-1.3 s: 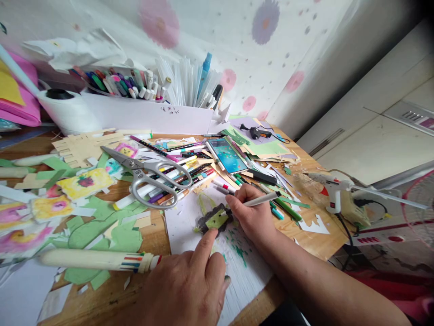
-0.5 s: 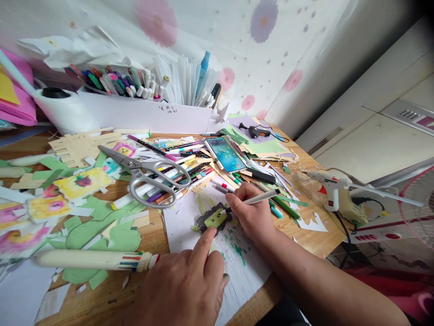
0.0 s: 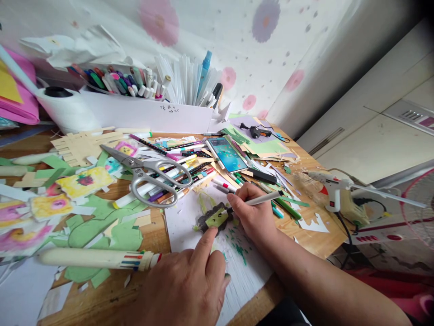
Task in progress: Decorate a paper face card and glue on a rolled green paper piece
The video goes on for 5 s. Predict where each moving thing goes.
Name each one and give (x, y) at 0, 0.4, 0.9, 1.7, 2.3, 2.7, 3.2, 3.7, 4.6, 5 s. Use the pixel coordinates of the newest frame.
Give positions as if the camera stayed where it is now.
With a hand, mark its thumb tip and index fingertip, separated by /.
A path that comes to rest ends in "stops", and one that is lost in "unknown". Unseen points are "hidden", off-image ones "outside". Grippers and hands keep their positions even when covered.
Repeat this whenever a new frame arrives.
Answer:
white marker with black band: (258, 200) (249, 207) (249, 207) (251, 208) (254, 205) (253, 204) (277, 196) (295, 271) (191, 296) (102, 294)
green face card with gray border: (216, 218) (216, 218) (216, 218) (216, 218) (216, 218) (216, 218) (216, 218) (216, 218) (233, 239) (206, 218)
left hand: (210, 267)/(212, 263) (209, 267)/(211, 264) (208, 268)/(211, 264) (209, 269)/(212, 266) (209, 268)/(211, 265) (215, 270)/(215, 264) (233, 283)/(226, 282) outside/(246, 310) outside outside
right hand: (228, 195)/(242, 208) (220, 201)/(234, 214) (221, 201)/(236, 213) (224, 202)/(238, 214) (227, 199)/(242, 212) (228, 199)/(242, 211) (261, 175)/(263, 184) (361, 300)/(344, 300) (263, 299)/(241, 253) (191, 195)/(192, 181)

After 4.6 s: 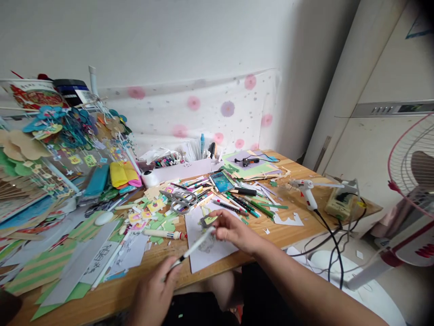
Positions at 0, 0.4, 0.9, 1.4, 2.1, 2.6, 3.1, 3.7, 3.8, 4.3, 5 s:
white marker with black band: (194, 247) (162, 256) (168, 258) stops
green ridged paper piece with white loop: hidden hidden hidden hidden outside (175, 197) (194, 209) (196, 209) (193, 205) (191, 204) (189, 212)
yellow strawberry paper piece: hidden hidden hidden hidden outside (181, 188) (196, 202) (199, 199) (205, 193) (228, 188) (220, 199)
green face card with gray border: (210, 219) (209, 221) (201, 214) stops
left hand: (176, 268)/(179, 270) (141, 269)/(147, 263) (118, 240)/(122, 236) outside outside (172, 198)/(175, 191) (184, 199)/(187, 199) (189, 200)/(188, 201) (188, 200)/(187, 201) (188, 199)/(188, 202) (181, 202)/(180, 204)
right hand: (209, 230)/(210, 223) (198, 207)/(199, 201) (197, 189)/(196, 191) (201, 200)/(199, 202) (203, 203)/(202, 207) (176, 194)/(177, 190) (196, 197)/(197, 196) (201, 189)/(205, 191) (206, 184)/(209, 186) (218, 174)/(214, 183) (212, 179)/(203, 193)

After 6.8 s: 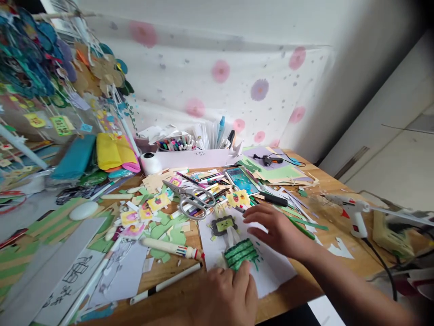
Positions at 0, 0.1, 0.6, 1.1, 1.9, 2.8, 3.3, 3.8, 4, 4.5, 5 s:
white marker with black band: (167, 283) (167, 283) (167, 283) (160, 289) (286, 286) (279, 247) (276, 251) (277, 249) (277, 249) (284, 245) (282, 245)
left hand: (251, 292)/(251, 282) (245, 283)/(245, 271) (254, 291)/(247, 296) (250, 308)/(256, 301) (262, 303)/(249, 309) (250, 295)/(241, 294) (249, 294)/(238, 296) (248, 296)/(238, 296) (247, 292)/(238, 296) (246, 291)/(238, 295) (246, 297)/(237, 296)
right hand: (248, 230)/(241, 226) (231, 209)/(227, 213) (160, 230)/(165, 227) (170, 279)/(170, 279) (264, 292)/(267, 290) (247, 238)/(260, 250) (246, 241)/(259, 251) (246, 239)/(259, 250) (246, 239)/(258, 250) (254, 234)/(264, 247) (252, 236)/(264, 248)

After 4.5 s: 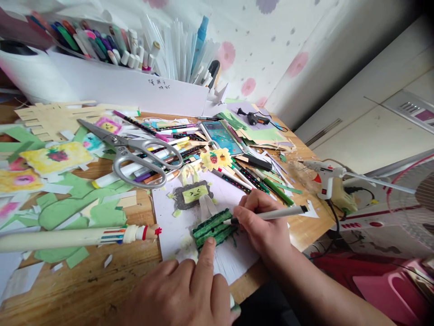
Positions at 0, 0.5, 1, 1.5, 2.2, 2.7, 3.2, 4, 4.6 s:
white marker with black band: (269, 216) (266, 216) (266, 215) (266, 216) (261, 225) (260, 225) (266, 218) (259, 224) (260, 224)
left hand: (222, 289)/(208, 289) (221, 295)/(207, 290) (221, 290)/(207, 286) (219, 291)/(207, 286) (216, 290)/(207, 287) (214, 286)/(207, 287) (208, 282)/(208, 283) unknown
right hand: (235, 207)/(248, 223) (232, 210)/(248, 224) (233, 208)/(248, 222) (232, 208)/(248, 222) (226, 217)/(245, 232) (226, 217)/(244, 231) (232, 209)/(247, 224) (225, 215)/(242, 229) (228, 215)/(244, 230)

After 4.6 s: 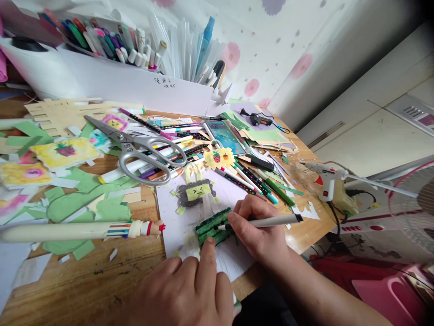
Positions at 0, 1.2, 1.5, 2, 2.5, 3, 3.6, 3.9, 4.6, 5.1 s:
white marker with black band: (263, 223) (268, 225) (269, 217) (271, 218) (298, 197) outside outside outside (327, 252) (276, 201)
green ridged paper piece with white loop: (214, 228) (214, 228) (214, 228) (214, 228) (214, 228) (214, 228) (214, 228) (214, 228) (207, 220) (222, 250)
left hand: (221, 281)/(210, 286) (218, 282)/(207, 283) (222, 283)/(206, 284) (218, 282)/(207, 283) (222, 250)/(202, 261) (258, 318)/outside outside (211, 286)/(200, 284) (212, 200)/(203, 203) (233, 219)/(202, 218)
right hand: (231, 214)/(247, 228) (233, 217)/(251, 232) (236, 210)/(250, 224) (236, 213)/(253, 229) (271, 182)/(272, 192) (374, 302)/(345, 295) unknown

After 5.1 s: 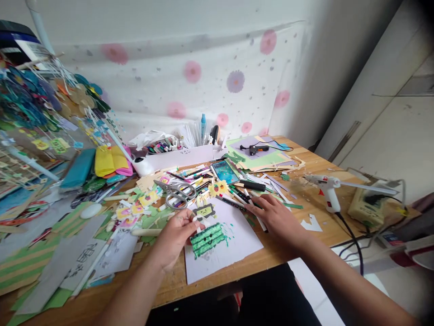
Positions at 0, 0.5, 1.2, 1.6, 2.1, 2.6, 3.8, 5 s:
green ridged paper piece with white loop: (207, 239) (216, 237) (214, 253) (209, 256) (210, 258) (213, 251) (211, 259) (218, 277)
left hand: (205, 218)/(196, 221) (193, 248)/(193, 247) (201, 253)/(208, 260) (199, 254)/(205, 261) (195, 265)/(203, 264) (194, 236)/(195, 228) (199, 250)/(195, 267) (207, 270)/(207, 267)
right hand: (262, 212)/(244, 205) (227, 237)/(224, 235) (221, 257)/(219, 253) (217, 258)/(212, 259) (217, 259)/(219, 258) (221, 234)/(227, 237) (222, 248)/(224, 250) (230, 289)/(237, 290)

